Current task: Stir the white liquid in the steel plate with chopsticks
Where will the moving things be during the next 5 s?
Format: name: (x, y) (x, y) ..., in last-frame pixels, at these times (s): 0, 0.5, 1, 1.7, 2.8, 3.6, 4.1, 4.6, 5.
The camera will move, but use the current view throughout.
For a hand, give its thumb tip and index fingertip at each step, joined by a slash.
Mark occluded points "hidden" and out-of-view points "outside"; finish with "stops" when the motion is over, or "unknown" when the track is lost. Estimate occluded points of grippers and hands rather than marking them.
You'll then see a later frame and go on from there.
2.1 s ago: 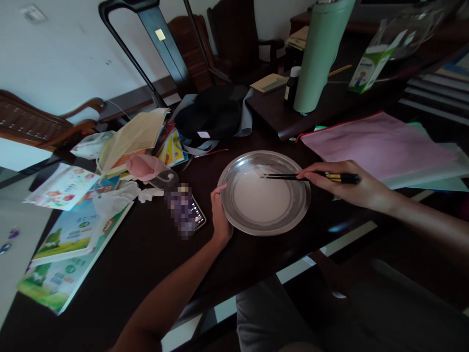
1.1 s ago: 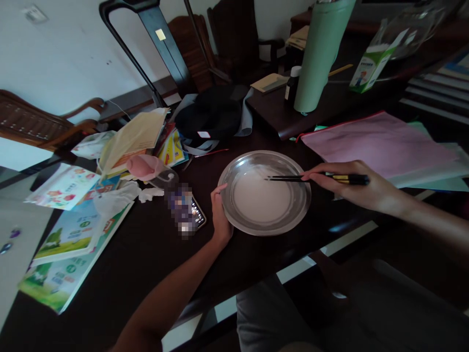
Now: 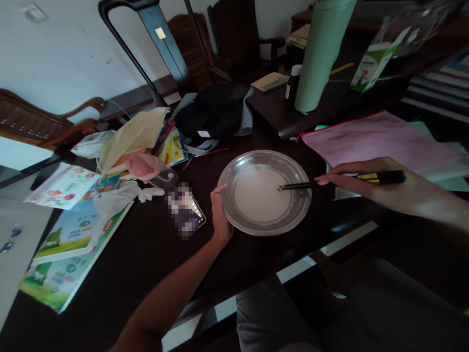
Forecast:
pair of black and gold chopsticks: (343, 182) (294, 194) (351, 191) (314, 181) hidden (331, 183) (309, 207) (331, 186) (300, 202)
right hand: (326, 179)/(319, 184) (287, 194)/(278, 196) (334, 189)/(324, 194) (306, 180)/(297, 183) unknown

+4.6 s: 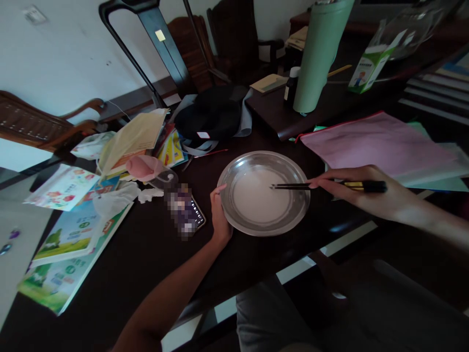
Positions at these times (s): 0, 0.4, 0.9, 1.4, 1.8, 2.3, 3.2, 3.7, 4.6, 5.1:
pair of black and gold chopsticks: (329, 187) (298, 202) (344, 187) (293, 195) (335, 188) (299, 199) (298, 199) (338, 187) (345, 191) (292, 187)
right hand: (316, 183)/(308, 188) (294, 203)/(283, 204) (328, 184)/(319, 186) (289, 197)/(280, 198) (325, 188)/(314, 187) (293, 200)/(282, 200) (291, 198)/(282, 200) (322, 183)/(314, 188) (329, 187)/(320, 191) (288, 186)/(279, 190)

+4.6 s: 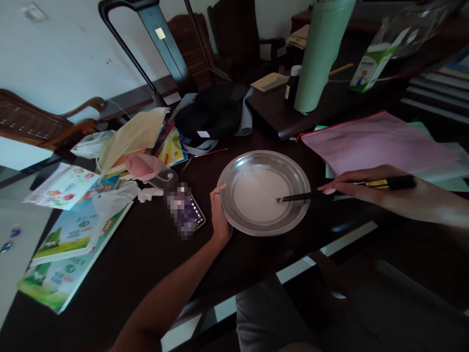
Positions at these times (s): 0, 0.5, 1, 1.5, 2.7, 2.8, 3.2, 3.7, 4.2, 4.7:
pair of black and gold chopsticks: (347, 191) (293, 187) (339, 195) (300, 184) (334, 185) (342, 193) (299, 197) (344, 192) (297, 193) (333, 199)
right hand: (330, 187)/(320, 191) (289, 186)/(279, 190) (324, 191)/(314, 195) (294, 185)/(285, 187) (322, 182)/(313, 186) (329, 191)/(317, 194) (291, 197)/(283, 199) (329, 190)/(319, 193) (290, 192)/(282, 195) (320, 195)/(311, 200)

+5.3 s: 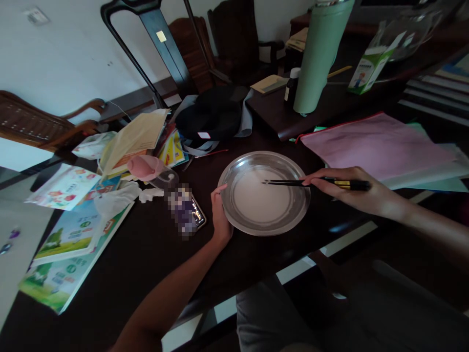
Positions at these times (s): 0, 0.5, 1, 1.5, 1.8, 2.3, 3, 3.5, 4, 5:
pair of black and gold chopsticks: (317, 183) (306, 199) (332, 188) (296, 197) (315, 183) (308, 202) (335, 193) (293, 191) (336, 194) (334, 196)
right hand: (309, 183)/(300, 185) (297, 197)/(289, 201) (319, 185)/(311, 188) (290, 196)/(281, 200) (307, 183)/(298, 186) (299, 201)/(292, 206) (323, 189)/(313, 194) (289, 190)/(281, 193) (325, 193)/(314, 195) (323, 193)/(313, 197)

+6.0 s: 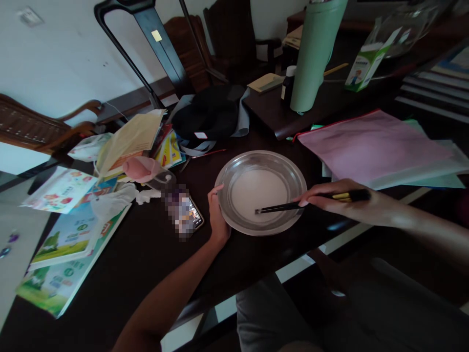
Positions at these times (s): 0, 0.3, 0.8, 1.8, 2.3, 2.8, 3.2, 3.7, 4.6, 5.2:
pair of black and gold chopsticks: (314, 202) (291, 188) (301, 191) (323, 199) (298, 181) (316, 201) (294, 186) (327, 196) (334, 191) (297, 181)
right hand: (304, 200)/(297, 205) (286, 187)/(278, 191) unknown

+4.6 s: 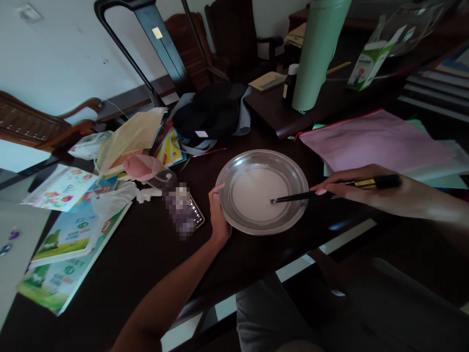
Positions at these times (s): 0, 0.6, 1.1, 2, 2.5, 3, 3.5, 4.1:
pair of black and gold chopsticks: (336, 191) (299, 180) (319, 197) (331, 191) (292, 186) (341, 188) (291, 192) (333, 198)
right hand: (320, 187)/(311, 190) (292, 180)/(285, 184) (307, 195)/(300, 199) (319, 188)/(310, 190) (285, 187)/(278, 189) (326, 186)/(317, 190) (286, 192)/(277, 194) (318, 196)/(309, 199)

